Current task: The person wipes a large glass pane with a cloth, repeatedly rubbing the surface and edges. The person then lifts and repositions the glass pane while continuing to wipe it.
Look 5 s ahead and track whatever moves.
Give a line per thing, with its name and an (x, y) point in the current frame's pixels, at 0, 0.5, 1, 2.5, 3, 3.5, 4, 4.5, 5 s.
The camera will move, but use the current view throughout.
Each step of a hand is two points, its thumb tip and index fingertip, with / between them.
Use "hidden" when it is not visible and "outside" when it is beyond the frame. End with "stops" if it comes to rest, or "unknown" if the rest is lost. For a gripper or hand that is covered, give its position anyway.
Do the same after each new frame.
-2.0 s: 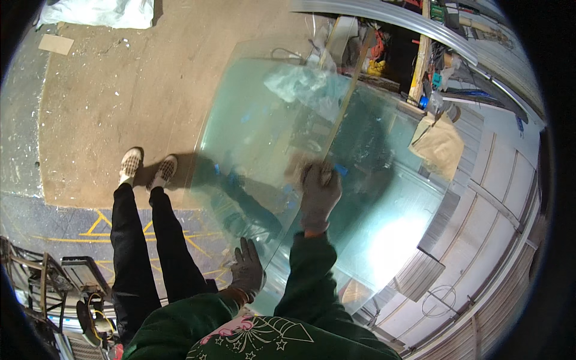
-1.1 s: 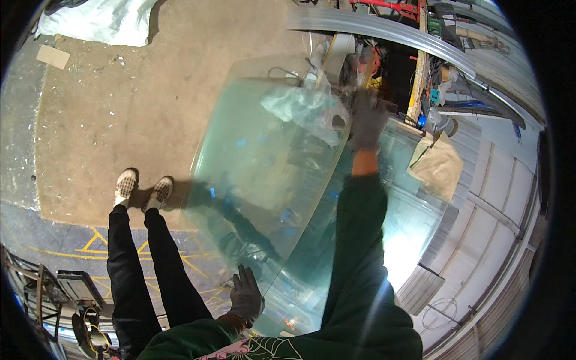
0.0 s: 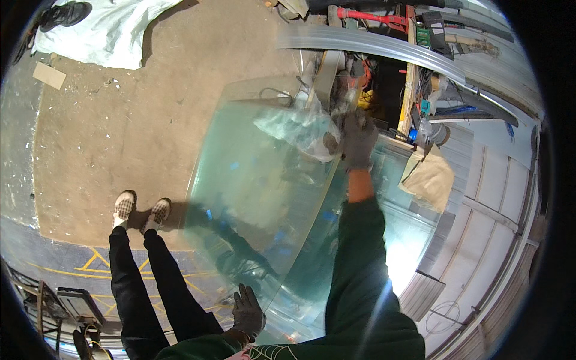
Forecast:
grey cloth with steel wool scourer: (349, 121) (353, 100) (357, 84) (303, 236) (338, 152) (316, 189) (289, 259) (285, 267) (342, 142)
right hand: (355, 102)/(353, 108) (355, 91)/(357, 97) (358, 81)/(360, 84) (307, 224)/(308, 226) (338, 149)/(335, 155) (322, 178)/(328, 179) (298, 236)/(302, 236) (290, 258)/(295, 255) (341, 136)/(344, 136)

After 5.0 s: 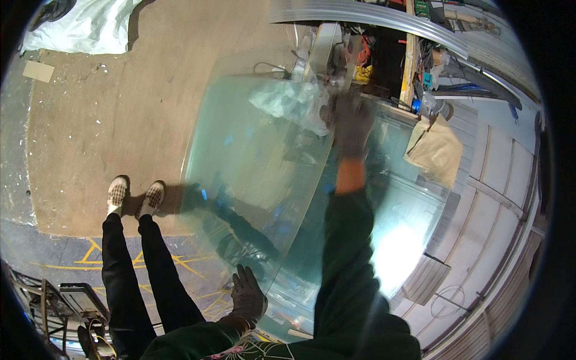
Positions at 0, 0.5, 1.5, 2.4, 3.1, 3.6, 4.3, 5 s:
large glass pane: (258, 166) (258, 166) (241, 160) (247, 159) (250, 168) (254, 213) (221, 201) (223, 202)
grey cloth with steel wool scourer: (340, 106) (344, 72) (340, 74) (286, 248) (275, 271) (260, 300) (246, 328) (257, 323)
left hand: (262, 295)/(246, 269) (261, 294)/(245, 269) (255, 287)/(235, 262) (261, 290)/(244, 265) (259, 284)/(244, 251) (284, 200)/(276, 186) (267, 176)/(260, 172) (257, 169)/(253, 161)
right hand: (338, 99)/(342, 99) (349, 66)/(346, 68) (332, 70)/(332, 76) (279, 244)/(281, 239) (271, 273)/(278, 269) (256, 301)/(264, 297) (258, 335)/(250, 327) (262, 336)/(264, 324)

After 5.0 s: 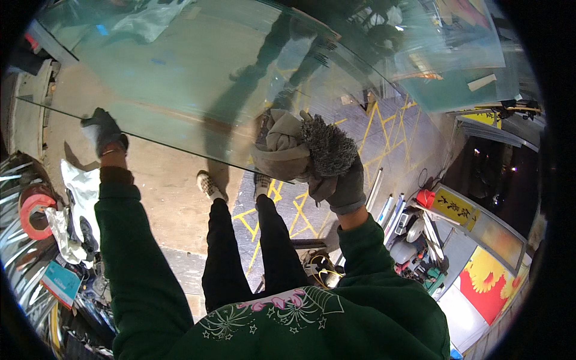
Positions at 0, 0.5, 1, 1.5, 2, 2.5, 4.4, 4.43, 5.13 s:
large glass pane: (212, 85) (188, 84) (171, 80) (167, 83) (157, 99) (152, 103) (128, 152) stops
grey cloth with steel wool scourer: (301, 148) (222, 159) (200, 123) (190, 101) (204, 156) (199, 151) hidden hidden hidden
left hand: (99, 110)/(98, 111) (112, 110)/(104, 111) (107, 109)/(99, 110) (110, 108)/(101, 109) (94, 132)/(86, 135) (93, 133)/(86, 135) (113, 76)/(100, 85) (113, 75)/(99, 84) (107, 78)/(96, 87)
right hand: (338, 157)/(322, 135) (228, 136)/(228, 130) (214, 117)/(212, 88) (192, 126)/(194, 90) (205, 186)/(195, 158) (184, 188)/(173, 165) (247, 128)/(249, 117) (244, 122)/(248, 113) (262, 130)/(268, 128)

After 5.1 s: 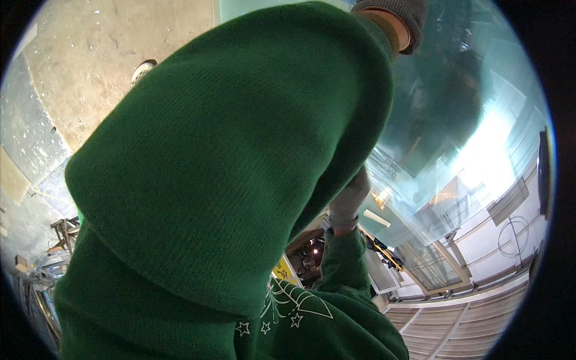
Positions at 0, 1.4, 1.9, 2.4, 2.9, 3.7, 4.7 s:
grey cloth with steel wool scourer: hidden (366, 178) (354, 180) (342, 182) (318, 212) (332, 211) (353, 149)
right hand: (336, 156)/(344, 162) (363, 179)/(365, 174) (322, 170)/(337, 163) (321, 178)/(328, 179) (312, 207)/(322, 202) (330, 209)/(341, 202) (329, 140)/(349, 136)

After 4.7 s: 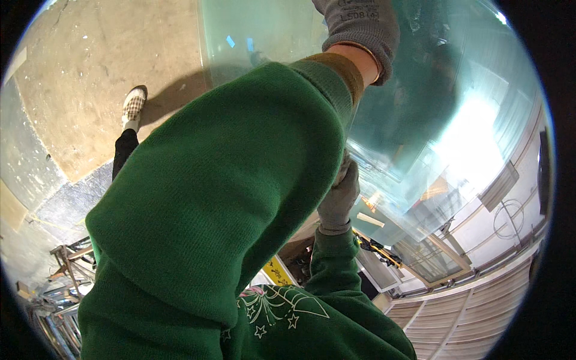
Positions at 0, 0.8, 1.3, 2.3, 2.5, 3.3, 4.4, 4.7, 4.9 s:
grey cloth with steel wool scourer: (344, 166) (374, 92) (368, 100) (368, 95) (332, 152) (372, 69) (342, 108) (360, 89) outside
left hand: outside outside outside (361, 1)/outside outside outside outside unknown
right hand: (323, 161)/(339, 155) (345, 90)/(354, 87) (340, 98)/(350, 105) (340, 94)/(349, 96) (323, 150)/(331, 147) (355, 62)/(361, 62) (331, 103)/(342, 106) (338, 72)/(348, 74) outside

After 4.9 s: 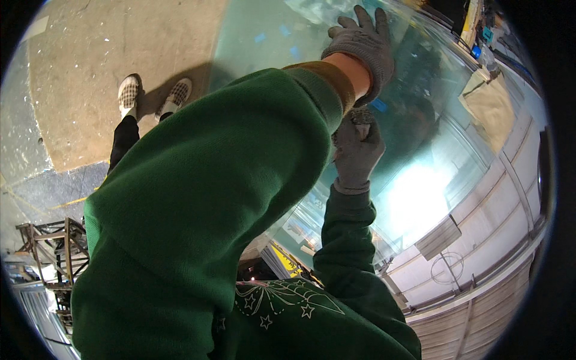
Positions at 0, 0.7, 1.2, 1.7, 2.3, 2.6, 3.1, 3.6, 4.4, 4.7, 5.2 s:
grey cloth with steel wool scourer: (357, 121) (339, 166) (333, 176) (326, 186) (302, 204) (319, 179) (304, 203) (359, 115) (345, 110) (366, 53) (370, 48)
left hand: (386, 59)/(371, 12) (385, 61)/(373, 13) (383, 65)/(373, 13) (386, 61)/(373, 12) (383, 56)/(372, 8) (389, 60)/(370, 11) (382, 54)/(370, 11) (350, 100)/(324, 44) (315, 165)/(301, 127) stops
right hand: (342, 128)/(343, 129) (326, 146)/(330, 148) (322, 154)/(328, 152) (315, 164)/(319, 164) (309, 177)/(312, 183) (308, 177)/(313, 178) (294, 186)/(300, 194) (352, 111)/(353, 106) (366, 80)/(367, 80) (384, 52)/(382, 56) (388, 53)/(384, 57)

